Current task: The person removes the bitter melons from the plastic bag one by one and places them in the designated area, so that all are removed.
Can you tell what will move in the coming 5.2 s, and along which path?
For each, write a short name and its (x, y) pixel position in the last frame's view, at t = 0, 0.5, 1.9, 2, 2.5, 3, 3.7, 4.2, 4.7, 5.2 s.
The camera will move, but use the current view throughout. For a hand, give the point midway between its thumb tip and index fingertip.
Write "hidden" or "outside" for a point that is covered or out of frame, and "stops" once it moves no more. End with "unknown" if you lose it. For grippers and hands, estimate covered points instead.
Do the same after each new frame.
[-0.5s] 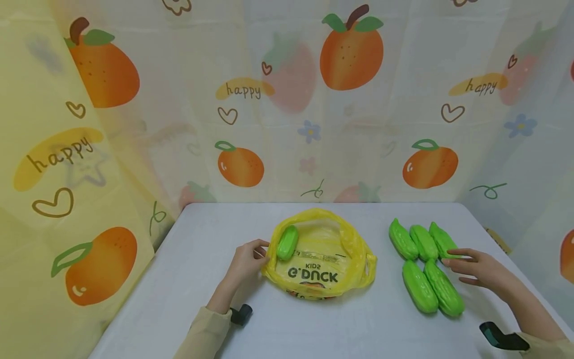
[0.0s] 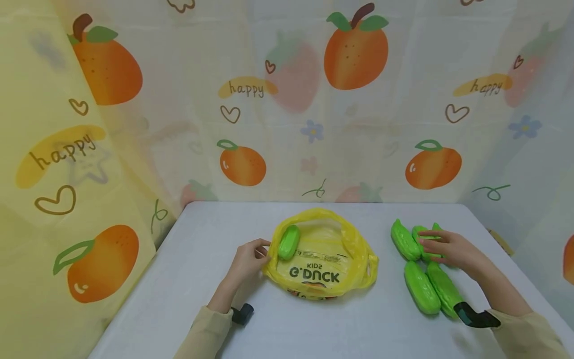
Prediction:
right hand: (412, 238) (379, 224) (309, 226) (307, 227) (298, 231) (294, 235) (290, 237) stops

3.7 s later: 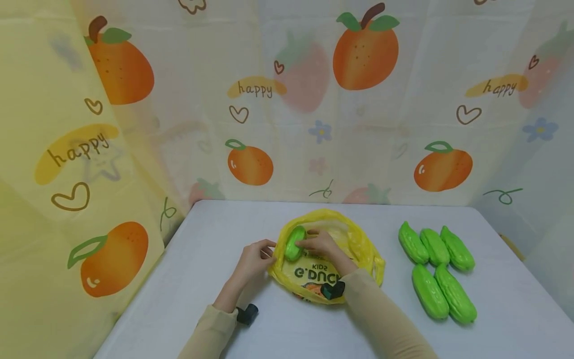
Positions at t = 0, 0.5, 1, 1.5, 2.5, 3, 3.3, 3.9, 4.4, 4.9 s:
green bitter melon: (295, 243) (294, 243) (293, 244) (294, 244) (305, 246) (313, 246) (317, 244) (327, 243) (339, 242) (356, 243)
right hand: (297, 237) (294, 237) (292, 238) (293, 238) (300, 243) (306, 241) (309, 239) (319, 237) (333, 236) (349, 235)

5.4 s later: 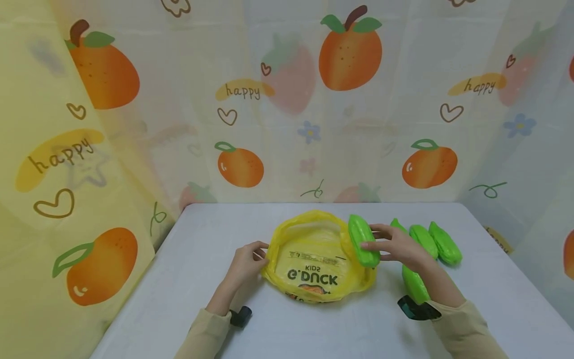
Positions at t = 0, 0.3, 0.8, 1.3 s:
green bitter melon: (363, 241) (379, 244) (401, 246) hidden
right hand: (359, 235) (373, 237) (397, 240) unknown

